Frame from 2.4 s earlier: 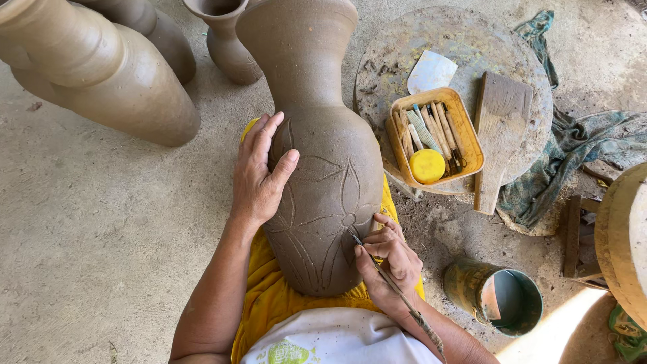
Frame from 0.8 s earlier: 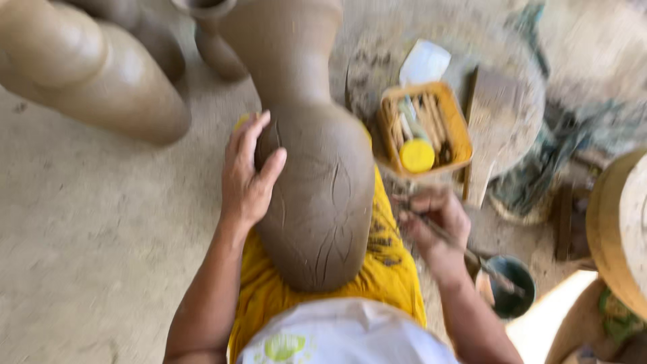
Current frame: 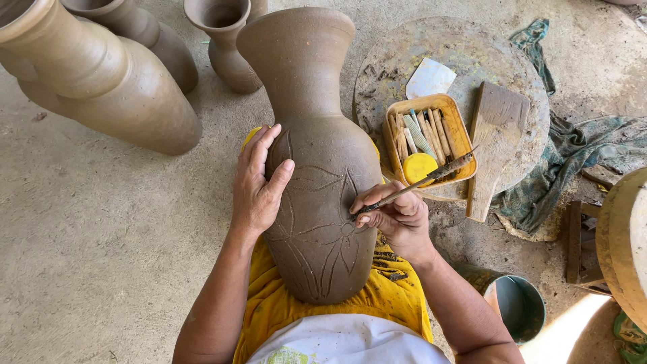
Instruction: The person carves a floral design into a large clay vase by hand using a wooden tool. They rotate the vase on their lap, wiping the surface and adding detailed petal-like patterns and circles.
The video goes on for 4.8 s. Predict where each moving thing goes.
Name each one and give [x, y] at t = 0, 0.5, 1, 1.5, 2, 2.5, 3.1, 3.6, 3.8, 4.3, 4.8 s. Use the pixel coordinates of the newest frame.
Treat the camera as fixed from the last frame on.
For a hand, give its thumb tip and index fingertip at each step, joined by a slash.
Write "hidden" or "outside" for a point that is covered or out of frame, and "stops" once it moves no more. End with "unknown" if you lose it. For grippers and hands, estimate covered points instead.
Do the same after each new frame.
long thin carving tool: [414, 185] [418, 215] [402, 185] [368, 196] [374, 195] [330, 238] [392, 141] [434, 231] [410, 200] [400, 278] [403, 281]
left hand: [294, 162]/[277, 127] [293, 162]/[278, 128] [294, 159]/[277, 126] [297, 158]/[279, 127] [298, 158]/[281, 126] [298, 156]/[280, 126] [286, 180]/[266, 148] [279, 174]/[266, 138] [285, 176]/[268, 141] [293, 172]/[267, 138] [301, 180]/[270, 139]
right hand: [364, 217]/[368, 204] [356, 222]/[365, 211] [354, 212]/[350, 204] [349, 227]/[345, 224] [350, 229]/[345, 228] [342, 237]/[332, 237] [351, 190]/[355, 181] [379, 226]/[373, 228] [367, 227]/[367, 216] [359, 245]/[367, 239] [366, 235]/[372, 246]

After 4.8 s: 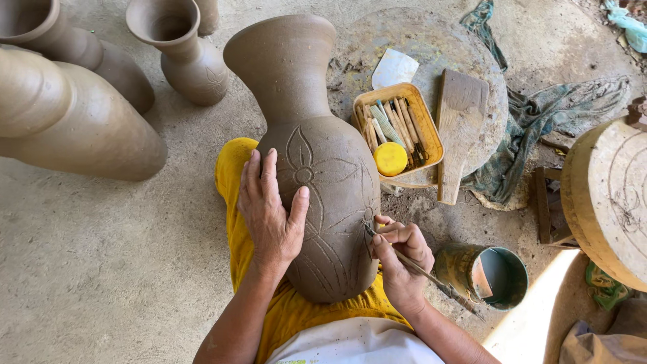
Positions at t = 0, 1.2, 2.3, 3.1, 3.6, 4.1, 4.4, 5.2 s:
long thin carving tool: [423, 272] [421, 280] [425, 281] [423, 249] [447, 217] [421, 200] [422, 195] [363, 268]
left hand: [308, 188]/[270, 151] [342, 231]/[294, 177] [353, 263]/[310, 201] [343, 242]/[296, 193] [342, 245]/[294, 195] [342, 244]/[296, 193] [344, 245]/[296, 193] [268, 175]/[257, 139]
right hand: [379, 233]/[387, 243] [377, 247]/[386, 250] [375, 246]/[380, 244] [385, 242]/[389, 233] [392, 224]/[395, 216] [372, 224]/[384, 213] [370, 215]/[380, 206] [353, 271]/[340, 250]

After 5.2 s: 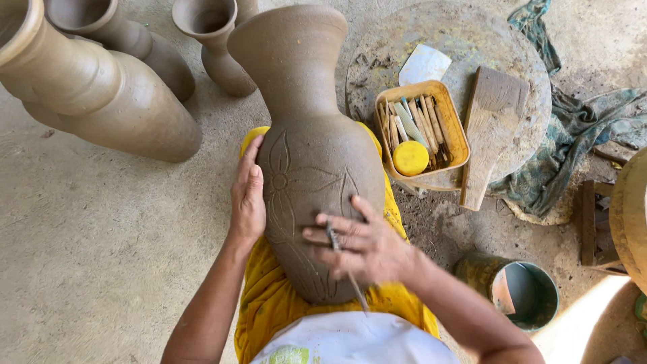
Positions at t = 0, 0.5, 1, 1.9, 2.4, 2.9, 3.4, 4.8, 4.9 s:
large clay vase with carved flowers: [313, 160] [310, 159] [306, 155] [306, 152] [306, 150] [309, 151] [311, 155] [318, 174] [315, 160]
long thin carving tool: [347, 268] [394, 178] [404, 254] [408, 279] [402, 289] [434, 269] [399, 281] [405, 198] [408, 188]
left hand: [258, 169]/[255, 133] [359, 294]/[369, 275] [319, 225]/[284, 172] unknown
right hand: [337, 270]/[325, 248] [382, 161]/[373, 137] [387, 245]/[385, 234] [372, 240]/[381, 249] [369, 245]/[378, 254] [397, 235]/[404, 239] [358, 246]/[367, 250] [387, 160]/[369, 146] [388, 161]/[376, 142]

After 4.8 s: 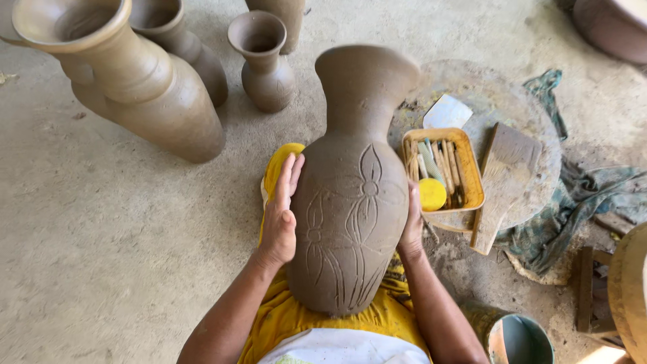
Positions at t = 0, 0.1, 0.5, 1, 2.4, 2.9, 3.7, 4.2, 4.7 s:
large clay vase with carved flowers: [352, 184] [353, 170] [352, 177] [354, 160] [351, 152] [357, 158] [358, 167] [353, 171] [351, 173]
long thin carving tool: [425, 222] [432, 212] [472, 245] hidden hidden hidden hidden hidden hidden
orange plastic tub of tools: [443, 171] [443, 171] [443, 171] [439, 158] [429, 132] [435, 151] stops
short wooden tool: hidden hidden hidden hidden hidden hidden [396, 187] [367, 188] [366, 207]
left hand: [286, 212]/[291, 151] [297, 208]/[300, 155] [314, 212]/[297, 170] [331, 215]/[305, 166] [328, 210]/[301, 165] [332, 213]/[307, 170] [341, 214]/[316, 169] stops
right hand: [414, 184]/[398, 168] [418, 184]/[407, 165] [439, 210]/[430, 203] [474, 177]/[466, 160] [459, 149]/[459, 155] [468, 146]/[473, 141] [413, 183]/[411, 182] [380, 194]/[375, 184] [379, 207]/[372, 203]

